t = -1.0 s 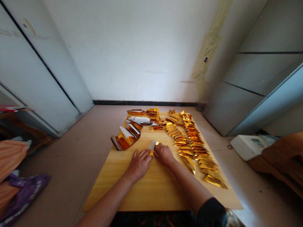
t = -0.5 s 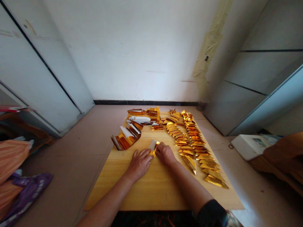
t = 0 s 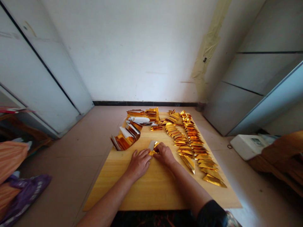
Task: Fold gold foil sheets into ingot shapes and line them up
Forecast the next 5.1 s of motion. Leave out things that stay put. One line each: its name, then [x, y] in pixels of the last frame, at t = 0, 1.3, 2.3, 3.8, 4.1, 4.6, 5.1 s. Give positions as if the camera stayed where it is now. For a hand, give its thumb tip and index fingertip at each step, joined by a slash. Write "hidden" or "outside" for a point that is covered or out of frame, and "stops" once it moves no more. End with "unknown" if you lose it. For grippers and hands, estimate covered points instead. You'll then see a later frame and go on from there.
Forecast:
left hand: [147, 161]/[152, 159] [148, 152]/[150, 155] [150, 154]/[152, 154] [147, 158]/[153, 154] [148, 158]/[154, 154] [149, 158]/[154, 154] [153, 154]/[153, 154]

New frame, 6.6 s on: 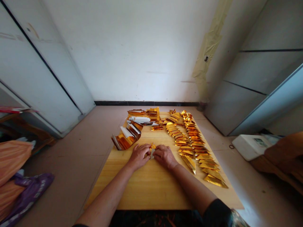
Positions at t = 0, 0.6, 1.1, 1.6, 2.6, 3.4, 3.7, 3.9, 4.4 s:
right hand: [154, 156]/[152, 155] [151, 154]/[152, 155] [152, 151]/[153, 152] [150, 152]/[153, 153] [160, 150]/[157, 151] [156, 157]/[156, 158] [156, 157]/[155, 157] [155, 156]/[156, 157] [152, 156]/[152, 157]

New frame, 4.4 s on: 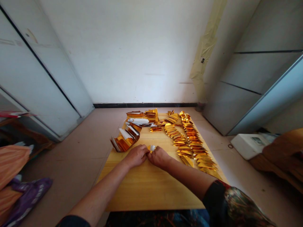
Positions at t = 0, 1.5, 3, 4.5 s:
left hand: [147, 155]/[150, 154] [146, 148]/[148, 146] [146, 151]/[150, 148] [143, 159]/[150, 155]
right hand: [151, 157]/[151, 158] [159, 147]/[158, 147] [158, 147]/[157, 149] [155, 151]/[157, 152]

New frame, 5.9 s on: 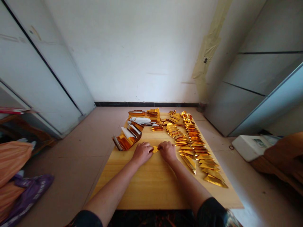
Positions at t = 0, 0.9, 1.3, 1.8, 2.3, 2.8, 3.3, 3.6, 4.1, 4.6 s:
right hand: [161, 148]/[159, 149] [159, 149]/[158, 149] [158, 148]/[157, 149] [157, 148]/[158, 150] [158, 148]/[158, 150] [153, 149]/[155, 149] [154, 148]/[154, 149] [156, 148]/[156, 148] stops

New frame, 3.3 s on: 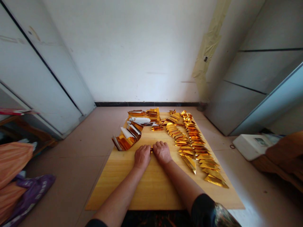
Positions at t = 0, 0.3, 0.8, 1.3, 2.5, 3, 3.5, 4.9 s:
gold foil sheet: [152, 149] [153, 148] [154, 148] [153, 148] [157, 138] [157, 133] stops
left hand: [148, 149]/[149, 151] [149, 150]/[150, 150] [148, 149]/[149, 149] [149, 149]/[149, 148] [147, 149]/[146, 141] [146, 150]/[146, 143] [146, 151]/[147, 144] [129, 146]/[130, 147]
right hand: [154, 148]/[155, 149] [156, 147]/[156, 148] [158, 147]/[158, 148] [158, 147]/[158, 147] [162, 135]/[162, 138] [162, 130]/[162, 133] [161, 129]/[161, 131] [152, 153]/[152, 154]

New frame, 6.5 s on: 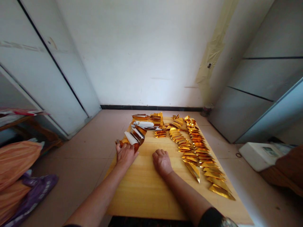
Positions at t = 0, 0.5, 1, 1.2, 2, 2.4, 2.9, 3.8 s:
gold foil sheet: [129, 145] [130, 144] [148, 151] [157, 158] [160, 168] [162, 167] [161, 166] [158, 157]
left hand: [137, 151]/[135, 148] [134, 151]/[135, 154] [141, 148]/[142, 149] [150, 153]/[149, 153] [155, 164]/[160, 159] [157, 168]/[163, 162] [154, 164]/[160, 163] [148, 160]/[156, 156]
right hand: [154, 157]/[154, 159] [154, 158]/[154, 158] [159, 149]/[153, 155] [161, 148]/[160, 145] [163, 157]/[165, 148] [172, 167]/[167, 157] [169, 175]/[165, 171] [165, 153]/[166, 155]

